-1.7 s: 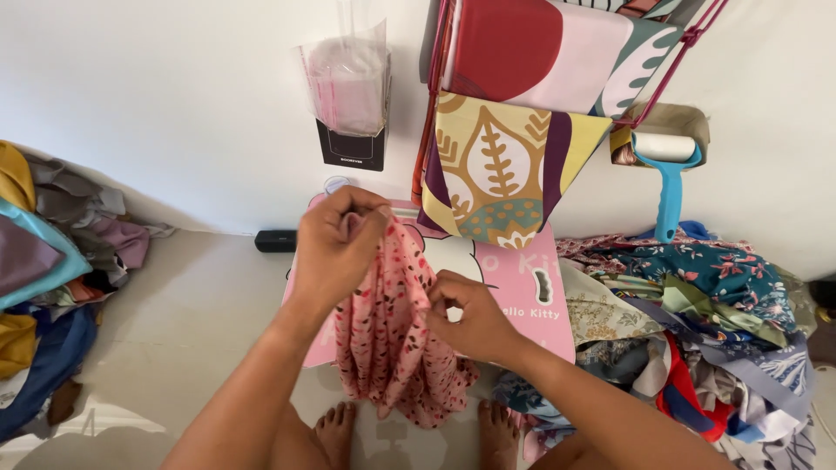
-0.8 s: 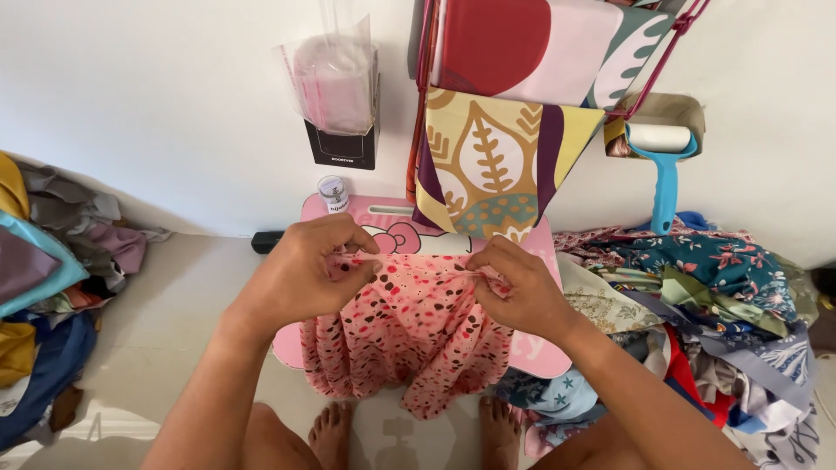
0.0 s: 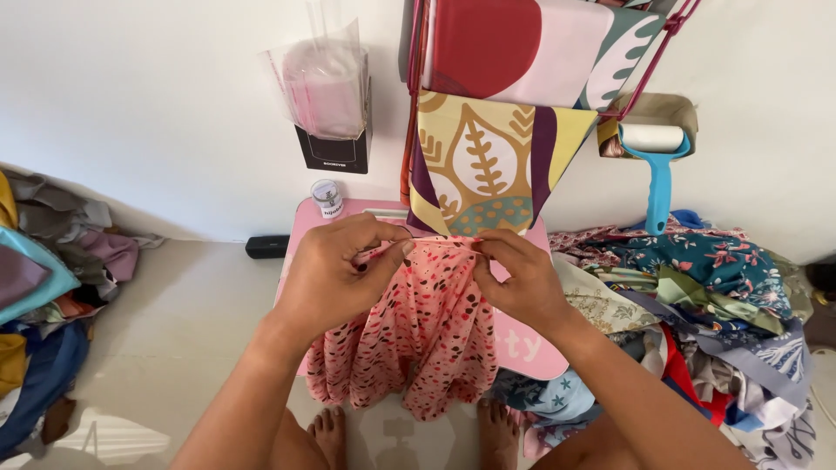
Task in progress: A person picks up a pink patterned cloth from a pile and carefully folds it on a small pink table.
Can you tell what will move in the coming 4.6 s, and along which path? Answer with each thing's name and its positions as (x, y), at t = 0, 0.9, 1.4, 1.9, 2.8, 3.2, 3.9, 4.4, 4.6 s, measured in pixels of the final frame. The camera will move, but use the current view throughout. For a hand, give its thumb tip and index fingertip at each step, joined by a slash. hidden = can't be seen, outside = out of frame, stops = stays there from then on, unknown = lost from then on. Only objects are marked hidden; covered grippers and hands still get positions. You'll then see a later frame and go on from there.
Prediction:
pink patterned cloth: (411, 326) (400, 325) (402, 324) (399, 319) (384, 327) (381, 322) (384, 327) (379, 320) (373, 321)
left hand: (403, 248)/(411, 242) (381, 230)/(385, 227) (388, 219)/(393, 218) (363, 211)/(368, 208) (368, 211)/(372, 206) (363, 209)/(369, 204) (376, 216)/(382, 211) (343, 203)/(350, 197) (339, 200)/(344, 194)
right hand: (479, 252)/(472, 252) (458, 276)/(451, 277) (456, 278)/(467, 273) (466, 274)/(471, 267) (431, 309)/(422, 314) (434, 334)/(438, 332) (419, 337)/(423, 328) (432, 320)/(442, 315) (418, 340)/(442, 334)

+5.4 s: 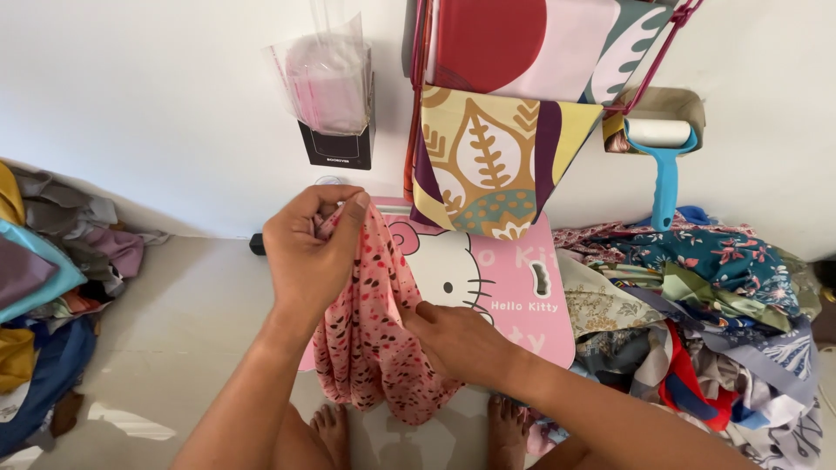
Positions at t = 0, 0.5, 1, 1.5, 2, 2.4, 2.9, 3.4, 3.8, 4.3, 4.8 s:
pink patterned cloth: (372, 324) (384, 322) (389, 311) (389, 304) (395, 302) (397, 304) (402, 309) (403, 316) (423, 344) (424, 349) (414, 331)
left hand: (359, 199)/(361, 199) (365, 207)/(370, 203) (324, 198)/(327, 191) (295, 197)/(297, 190) (295, 207)/(296, 204) (292, 215)/(294, 212) (303, 232)/(304, 230) (303, 246)/(302, 243) (423, 293)/(430, 241) (448, 275)/(450, 275) (418, 242)/(422, 237)
right hand: (431, 337)/(403, 313) (442, 312)/(440, 299) (458, 290)/(469, 294) (474, 294)/(494, 289) (502, 276)/(523, 272) (518, 262)/(536, 260) (521, 255)/(543, 252) (522, 249)/(527, 242) (470, 285)/(473, 275) (465, 263)/(459, 265) (463, 281)/(465, 273)

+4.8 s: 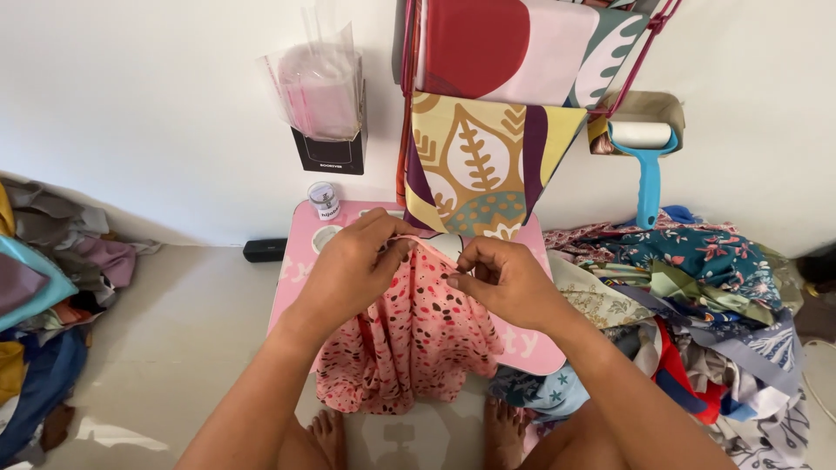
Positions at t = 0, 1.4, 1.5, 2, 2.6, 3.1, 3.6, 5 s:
pink patterned cloth: (410, 329) (412, 308) (415, 309) (406, 335) (406, 340) (409, 322) (380, 306) (360, 326)
left hand: (412, 242)/(416, 237) (395, 228)/(403, 228) (404, 236)/(410, 235) (426, 241)/(431, 240) (429, 250)/(431, 246) (403, 235)/(404, 229) (353, 186)/(365, 190) (266, 242)/(281, 248)
right hand: (457, 279)/(458, 272) (500, 254)/(501, 245) (496, 264)/(500, 257) (456, 266)/(457, 255) (447, 269)/(457, 262) (468, 294)/(479, 278) (432, 368)/(440, 358) (414, 285)/(411, 278)

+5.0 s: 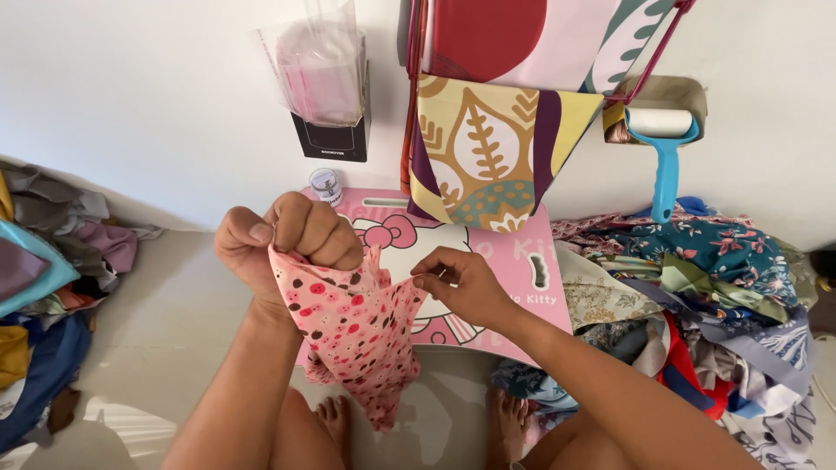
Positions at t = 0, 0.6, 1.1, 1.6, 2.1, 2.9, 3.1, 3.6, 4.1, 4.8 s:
pink patterned cloth: (359, 326) (352, 336) (349, 333) (358, 338) (370, 322) (402, 313) (406, 319) (409, 324) (411, 304) (403, 342)
left hand: (259, 241)/(275, 247) (263, 250)/(278, 257) (267, 251)/(282, 257) (289, 259)/(303, 262) (286, 238)/(287, 242) (312, 258)/(321, 257) (320, 259)/(325, 263) (329, 265)/(293, 281) (357, 233)/(359, 246) (371, 190)/(404, 192)
right hand: (416, 282)/(413, 274) (409, 299)/(403, 289) (408, 311)/(406, 302) (402, 292)/(400, 289) (445, 256)/(444, 247) (551, 243)/(559, 237) (557, 248)/(567, 235) (580, 257)/(579, 256) (532, 239)/(526, 230) (413, 240)/(410, 254)

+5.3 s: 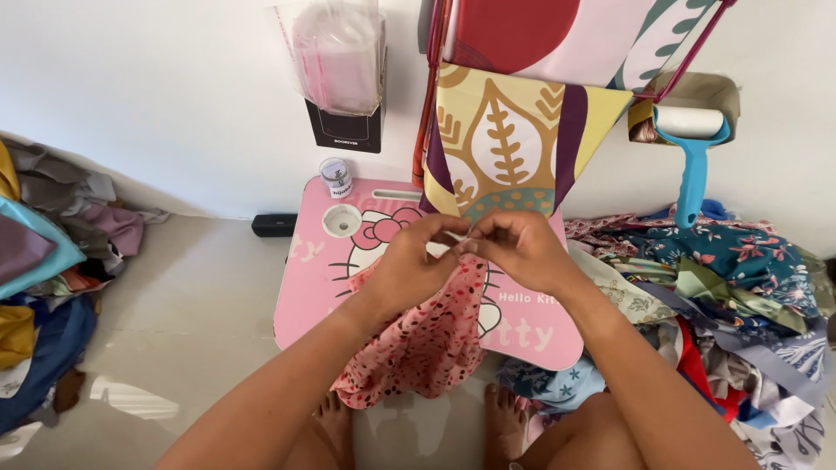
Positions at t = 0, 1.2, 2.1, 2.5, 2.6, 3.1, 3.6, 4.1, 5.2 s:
left hand: (459, 249)/(469, 221) (468, 251)/(471, 245) (471, 253)/(475, 247) (474, 254)/(476, 248) (473, 254)/(475, 248) (474, 254)/(475, 247) (474, 258)/(477, 252) (470, 262)/(470, 257) (469, 252)/(465, 249)
right hand: (462, 251)/(464, 245) (490, 242)/(495, 220) (481, 251)/(488, 227) (487, 246)/(492, 218) (487, 244)/(491, 222) (487, 245)/(491, 226) (488, 246)/(490, 232) (492, 252)/(494, 230) (486, 252)/(489, 235)

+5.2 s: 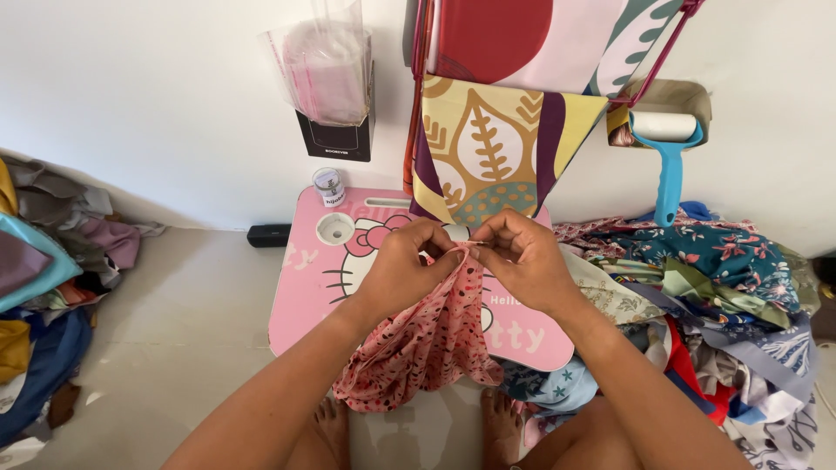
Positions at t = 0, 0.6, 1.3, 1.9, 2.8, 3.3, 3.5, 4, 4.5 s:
pink patterned cloth: (426, 334) (425, 333) (425, 337) (422, 340) (473, 317) (510, 339) (503, 356) (550, 364) (535, 358)
left hand: (456, 255)/(452, 251) (451, 251)/(450, 249) (456, 252)/(454, 247) (458, 259)/(456, 253) (365, 321)/(365, 316) (352, 303)/(341, 294) (402, 310)/(389, 299) (414, 317)/(399, 327) (383, 304)/(388, 305)
right hand: (472, 253)/(474, 237) (476, 246)/(472, 239) (468, 252)/(468, 246) (469, 255)/(473, 251) (624, 235)/(650, 234) (649, 241)/(672, 245) (644, 265)/(667, 260) (791, 322)/(783, 317) (783, 261)/(806, 270)

